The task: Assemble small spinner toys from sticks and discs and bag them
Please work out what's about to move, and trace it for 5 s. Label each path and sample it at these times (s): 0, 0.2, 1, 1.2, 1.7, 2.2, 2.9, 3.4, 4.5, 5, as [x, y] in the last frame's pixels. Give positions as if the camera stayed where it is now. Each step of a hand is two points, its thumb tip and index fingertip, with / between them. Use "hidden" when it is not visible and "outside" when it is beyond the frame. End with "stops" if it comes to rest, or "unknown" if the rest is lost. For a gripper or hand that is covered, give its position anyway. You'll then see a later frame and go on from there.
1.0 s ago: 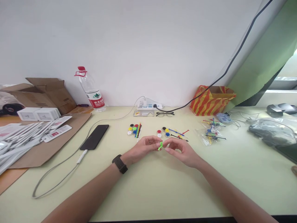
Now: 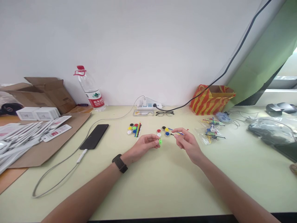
green spinner toy: [161, 142] [160, 142] [157, 145] [161, 148] [163, 150] [162, 147] [161, 145] [161, 143] stops
left hand: [160, 143]/[161, 141] [160, 143]/[161, 141] [156, 144]/[159, 146] [161, 146]/[163, 148] [162, 148]/[163, 151] [162, 146]/[163, 148] [162, 145]/[162, 146] [162, 145]/[163, 144] [161, 143]/[160, 141] [159, 142]/[160, 141]
right hand: [175, 135]/[172, 133] [174, 134]/[172, 134] [174, 135]/[174, 138] [170, 144]/[173, 146] [165, 152]/[170, 151] [168, 144]/[171, 144] [167, 147]/[168, 141] [168, 144]/[168, 139] [177, 132]/[173, 134] [180, 133]/[181, 134]

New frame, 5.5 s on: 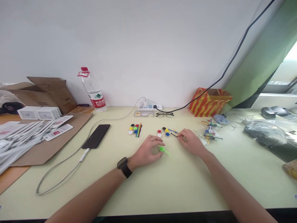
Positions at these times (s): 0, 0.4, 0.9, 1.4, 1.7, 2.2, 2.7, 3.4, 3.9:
green spinner toy: [162, 149] [163, 152] [175, 152] [179, 158] [189, 159] hidden hidden hidden hidden
black stick: [175, 136] [177, 131] [179, 130] [175, 145] [180, 144] [174, 136] [171, 133] [169, 131] [167, 136]
black disc: [164, 128] [164, 128] [164, 128] [164, 128] [164, 128] [164, 128] [164, 128] [164, 128] [161, 137]
left hand: [162, 153]/[166, 146] [167, 160]/[167, 146] [168, 176]/[175, 155] [167, 161]/[170, 155] [166, 158]/[168, 156] [166, 157]/[168, 156] [166, 156]/[168, 156] [161, 150]/[162, 147] [162, 149]/[161, 136]
right hand: [181, 138]/[179, 139] [180, 135]/[179, 133] [180, 134]/[179, 133] [174, 149]/[175, 147] [183, 150]/[180, 147] [174, 138]/[168, 137] [173, 139]/[167, 137] [172, 138]/[164, 134] [174, 140]/[170, 142]

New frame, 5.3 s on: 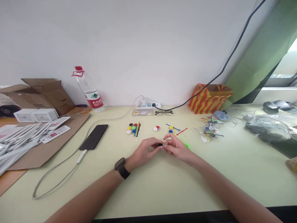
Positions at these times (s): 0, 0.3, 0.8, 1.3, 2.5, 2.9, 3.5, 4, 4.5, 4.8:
left hand: [163, 148]/[167, 146] [164, 149]/[167, 145] [163, 149]/[166, 145] [163, 149]/[163, 148] [160, 142]/[161, 139] [161, 143]/[161, 141] [162, 145]/[163, 142] [161, 142]/[161, 141] stops
right hand: [163, 145]/[165, 142] [164, 144]/[164, 141] [165, 147]/[164, 144] [166, 148]/[165, 144] [171, 137]/[168, 134] [166, 142]/[168, 139] [163, 146]/[167, 143] [170, 139]/[167, 135] [186, 126]/[184, 127] [188, 134]/[192, 139]

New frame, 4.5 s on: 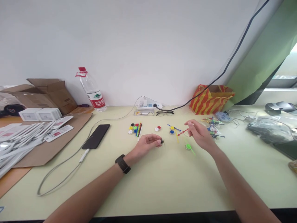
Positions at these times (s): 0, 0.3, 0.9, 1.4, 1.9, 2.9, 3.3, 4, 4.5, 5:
green spinner toy: [188, 147] [188, 147] [169, 150] stops
black stick: [163, 142] [163, 141] [162, 139] [163, 140] [163, 140] [160, 136] [160, 138] [164, 142] [164, 143] [162, 139]
black disc: [162, 141] [162, 141] [161, 140] [161, 140] [161, 140] [159, 136] [159, 138] [162, 141] [163, 142] [161, 139]
left hand: [162, 142]/[162, 141] [162, 142]/[162, 140] [161, 140]/[161, 138] [162, 141]/[162, 139] [160, 139]/[162, 137] [158, 136]/[159, 135] [158, 137]/[160, 135] [161, 141]/[163, 138] [162, 141]/[164, 139] [160, 139]/[161, 137]
right hand: [187, 126]/[186, 128] [190, 135]/[193, 140] [177, 152]/[175, 153] [176, 141]/[176, 143] [173, 142]/[170, 139] [168, 151]/[168, 151] [170, 143]/[168, 142] [166, 146]/[164, 144] [172, 144]/[175, 127] [181, 131]/[174, 131]

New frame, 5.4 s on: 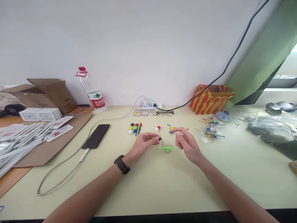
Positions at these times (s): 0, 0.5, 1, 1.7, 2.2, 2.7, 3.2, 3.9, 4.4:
right hand: [177, 133]/[172, 133] [177, 133]/[173, 136] [170, 140]/[169, 142] [169, 143]/[165, 138] [168, 146]/[163, 143] [174, 139]/[170, 130] [167, 148]/[169, 147] [173, 140]/[174, 128] [182, 131]/[178, 133]

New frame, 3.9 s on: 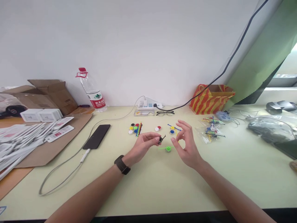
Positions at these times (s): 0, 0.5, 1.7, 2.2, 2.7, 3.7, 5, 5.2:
green spinner toy: [168, 149] [168, 149] [168, 149] [168, 149] [168, 151] [204, 152] hidden hidden
black stick: [162, 139] [161, 138] [160, 136] [163, 148] [160, 152] [196, 143] hidden hidden
black disc: [161, 139] [160, 138] [158, 136] [161, 147] [163, 149] [196, 143] hidden hidden
left hand: [160, 139]/[162, 137] [160, 138]/[160, 136] [158, 135]/[158, 134] [162, 144]/[164, 144] [159, 143]/[161, 143] [159, 144]/[161, 142] stops
right hand: [174, 140]/[175, 128] [183, 131]/[179, 133] [174, 136]/[174, 140] [166, 154]/[164, 139] [166, 155]/[161, 152] [191, 144]/[189, 135] [185, 134]/[186, 135] [184, 135]/[186, 137]

